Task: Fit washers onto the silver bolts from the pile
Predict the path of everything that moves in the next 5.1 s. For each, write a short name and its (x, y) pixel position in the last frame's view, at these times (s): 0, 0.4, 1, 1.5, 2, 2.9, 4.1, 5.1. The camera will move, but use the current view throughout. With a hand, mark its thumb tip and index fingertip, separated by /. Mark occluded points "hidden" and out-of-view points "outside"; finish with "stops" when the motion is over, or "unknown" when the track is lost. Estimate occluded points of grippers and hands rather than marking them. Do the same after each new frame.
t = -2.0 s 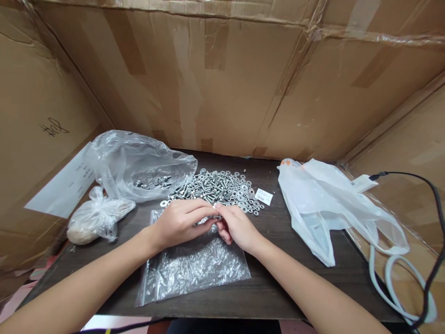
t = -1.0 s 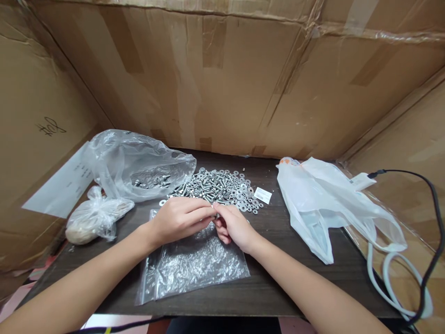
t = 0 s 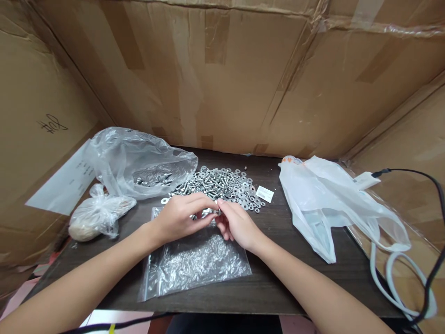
right hand: (215, 199)/(219, 222) (213, 207)/(215, 213) (213, 199)/(222, 228) (218, 201)/(223, 229) (213, 207)/(212, 213) (215, 208)/(217, 219) (214, 210)/(216, 218) (215, 207)/(215, 214)

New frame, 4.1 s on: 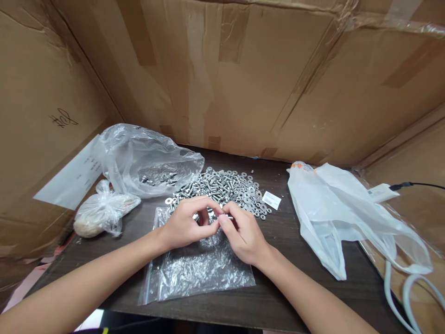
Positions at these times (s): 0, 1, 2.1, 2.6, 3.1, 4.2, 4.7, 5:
right hand: (220, 215)/(222, 224) (221, 212)/(220, 219) (221, 203)/(226, 231) (220, 215)/(220, 221) (223, 206)/(219, 230) (224, 205)/(231, 230) (222, 206)/(230, 230) (221, 202)/(223, 231)

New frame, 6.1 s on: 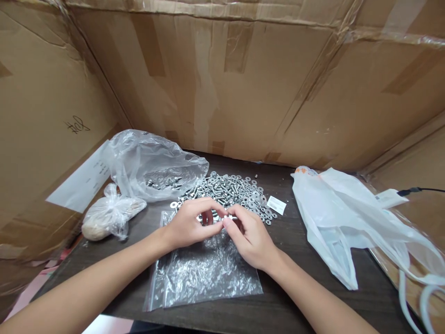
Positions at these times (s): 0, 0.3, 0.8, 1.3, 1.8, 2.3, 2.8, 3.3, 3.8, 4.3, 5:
silver bolt with washer: (227, 217) (226, 219) (229, 226) (228, 218) (228, 223) (228, 221) (229, 223) (227, 217) (226, 220) (229, 227) (227, 223)
left hand: (221, 221)/(224, 217) (222, 222)/(225, 219) (225, 228)/(230, 226) (222, 222)/(225, 219) (223, 229)/(227, 225) (224, 225)/(228, 223) (226, 225)/(230, 223) (222, 221)/(226, 217) (225, 226)/(228, 221) (226, 228)/(230, 226) (221, 223)/(229, 221)
right hand: (225, 220)/(225, 224) (225, 217)/(226, 228) (227, 208)/(231, 239) (225, 218)/(227, 229) (223, 211)/(231, 237) (228, 219)/(234, 235) (225, 208)/(229, 234) (225, 220)/(224, 223) (228, 212)/(234, 234) (226, 209)/(232, 240) (227, 207)/(230, 237)

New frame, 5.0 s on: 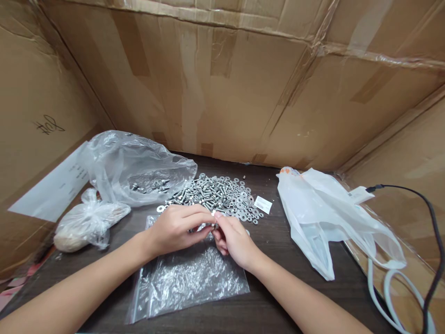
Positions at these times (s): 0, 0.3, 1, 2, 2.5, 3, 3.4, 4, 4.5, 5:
right hand: (214, 209)/(217, 240) (215, 213)/(217, 234) (211, 210)/(218, 240) (212, 211)/(220, 240) (213, 218)/(211, 225) (212, 211)/(217, 238) (214, 218)/(213, 229) (211, 211)/(217, 241) (213, 220)/(212, 227) (213, 209)/(218, 240)

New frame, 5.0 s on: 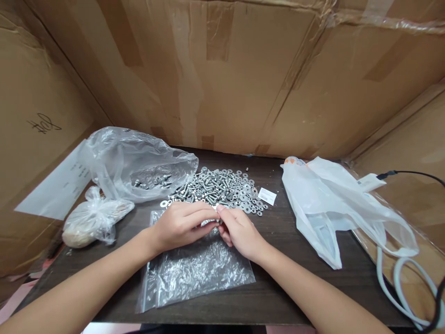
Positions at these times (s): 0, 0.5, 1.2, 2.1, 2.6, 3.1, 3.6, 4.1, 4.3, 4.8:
silver bolt with washer: (218, 220) (219, 212) (219, 210) (217, 212) (220, 222) (216, 213) (223, 225) (218, 217) (221, 222) (218, 217)
left hand: (214, 221)/(219, 218) (216, 216)/(218, 212) (214, 213)/(215, 210) (215, 215)/(216, 213) (217, 225)/(219, 220) (214, 217)/(216, 213) (218, 228)/(222, 224) (215, 218)/(218, 213) (216, 225)/(221, 222) (215, 218)/(218, 214)
right hand: (215, 202)/(222, 232) (216, 213)/(220, 216) (215, 211)/(214, 214) (217, 210)/(221, 221) (215, 207)/(222, 232) (217, 209)/(221, 225) (213, 207)/(222, 236) (218, 205)/(224, 230) (214, 205)/(222, 238) (217, 205)/(225, 231)

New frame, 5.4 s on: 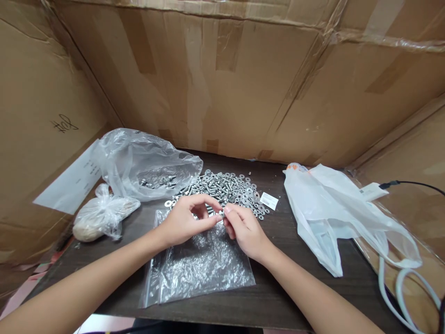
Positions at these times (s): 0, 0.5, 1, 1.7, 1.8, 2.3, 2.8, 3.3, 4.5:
silver bolt with washer: (221, 213) (221, 213) (218, 218) (221, 222) (221, 223) (222, 218) (222, 223) (219, 217) (223, 223)
left hand: (219, 217)/(220, 212) (217, 217)/(220, 214) (215, 223)/(216, 220) (216, 223)/(219, 220) (216, 223)/(218, 221) (214, 223)/(215, 223) (217, 224)/(219, 222) (214, 222)/(217, 218) (218, 224)/(219, 223)
right hand: (224, 206)/(228, 228) (223, 205)/(229, 228) (222, 206)/(229, 232) (217, 206)/(227, 235) (215, 207)/(228, 237) (216, 217)/(220, 225) (218, 205)/(226, 239) (221, 206)/(232, 232) (219, 208)/(226, 233)

